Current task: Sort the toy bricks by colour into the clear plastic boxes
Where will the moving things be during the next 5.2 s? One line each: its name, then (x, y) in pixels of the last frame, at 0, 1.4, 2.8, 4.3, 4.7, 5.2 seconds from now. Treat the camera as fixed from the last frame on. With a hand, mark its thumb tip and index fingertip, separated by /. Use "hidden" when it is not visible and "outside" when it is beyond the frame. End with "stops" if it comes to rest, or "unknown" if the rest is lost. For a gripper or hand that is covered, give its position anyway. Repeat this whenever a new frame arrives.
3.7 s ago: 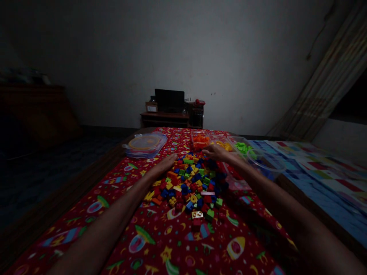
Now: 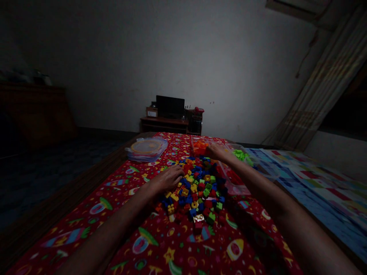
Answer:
pile of mixed-colour toy bricks: (193, 191) (192, 186) (194, 189) (194, 189) (194, 189) (186, 186)
left hand: (182, 176)/(184, 179) (201, 190)/(204, 186) (182, 175)/(184, 176) (181, 175)/(183, 176) (183, 174)/(186, 175) (231, 240)/(231, 231)
right hand: (206, 154)/(208, 154) (215, 172)/(211, 170) (211, 170)/(203, 165) (224, 162)/(222, 157) (230, 160)/(229, 160) (223, 194)/(212, 182)

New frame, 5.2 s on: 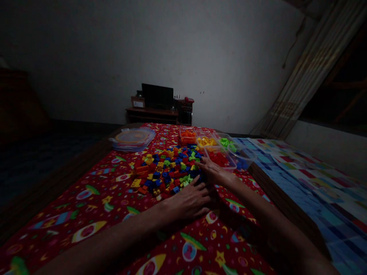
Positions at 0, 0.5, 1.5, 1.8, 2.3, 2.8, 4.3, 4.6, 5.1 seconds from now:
small yellow toy brick: hidden hidden hidden hidden hidden hidden (176, 154) (201, 143) (205, 141)
left hand: (209, 211)/(211, 205) (186, 174)/(189, 174) (178, 176)/(181, 174) (175, 174)/(179, 174) (170, 162)/(174, 155) (174, 161)/(176, 144) (180, 160)/(178, 148) (174, 153)/(176, 148) (204, 201)/(207, 194)
right hand: (206, 176)/(196, 167) (196, 163)/(189, 157) (187, 173)/(184, 170) (184, 173)/(181, 171) (184, 158)/(182, 158) (180, 152)/(181, 158) (180, 164)/(174, 160) (200, 149)/(197, 147) (207, 145)/(204, 145)

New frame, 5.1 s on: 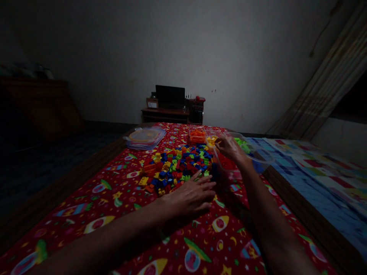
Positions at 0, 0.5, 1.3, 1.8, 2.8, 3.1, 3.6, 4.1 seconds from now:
left hand: (211, 205)/(215, 198) (190, 176)/(198, 168) (171, 159)/(171, 154) (180, 166)/(183, 158) (165, 165)/(169, 162) (165, 167)/(170, 165) (157, 155)/(157, 156) (152, 170)/(157, 165)
right hand: (216, 144)/(213, 145) (207, 155)/(204, 154) (195, 162)/(191, 162) (190, 164)/(180, 158) (183, 173)/(178, 175) (191, 167)/(189, 171) (183, 174)/(180, 178) (187, 165)/(184, 168)

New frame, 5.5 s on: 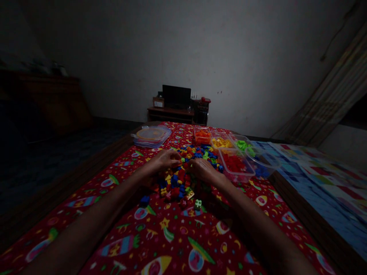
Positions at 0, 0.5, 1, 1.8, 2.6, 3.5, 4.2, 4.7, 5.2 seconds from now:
pile of mixed-colour toy bricks: (183, 173) (183, 173) (183, 173) (183, 173) (186, 169) (193, 169) (189, 172) stops
small orange toy brick: hidden hidden hidden hidden hidden hidden (197, 156) (206, 126) hidden
left hand: (181, 162)/(179, 162) (179, 159)/(183, 151) (193, 164)/(198, 146) (171, 141)/(173, 136) (149, 184)/(151, 168) (189, 155)/(193, 149) (190, 148)/(190, 142) (166, 155)/(169, 154) (181, 155)/(181, 151)
right hand: (191, 168)/(190, 170) (199, 159)/(192, 157) (187, 157)/(186, 161) (219, 133)/(221, 134) (164, 200)/(162, 194) (201, 160)/(200, 153) (200, 158)/(200, 159) (205, 126)/(208, 129) (188, 148)/(189, 149)

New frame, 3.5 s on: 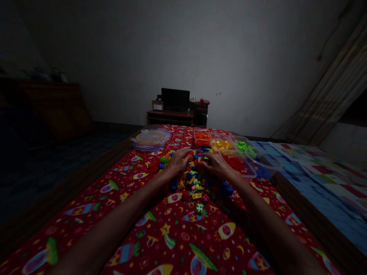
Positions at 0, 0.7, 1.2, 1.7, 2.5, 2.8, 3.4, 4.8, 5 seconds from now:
small orange toy brick: hidden (197, 159) (205, 128) hidden hidden hidden hidden hidden hidden
left hand: (189, 158)/(193, 152) (189, 151)/(190, 145) (166, 158)/(169, 157) (181, 158)/(181, 153) (178, 157)/(181, 158) (179, 158)/(182, 157) (180, 161)/(182, 157) (166, 153)/(169, 154) (167, 153)/(169, 154)
right hand: (201, 163)/(200, 156) (200, 160)/(200, 161) (204, 128)/(208, 131) (188, 151)/(189, 152) (198, 158)/(195, 157) (197, 156)/(199, 158) (195, 143)/(194, 149) (197, 123)/(201, 121) (188, 133)/(190, 136)

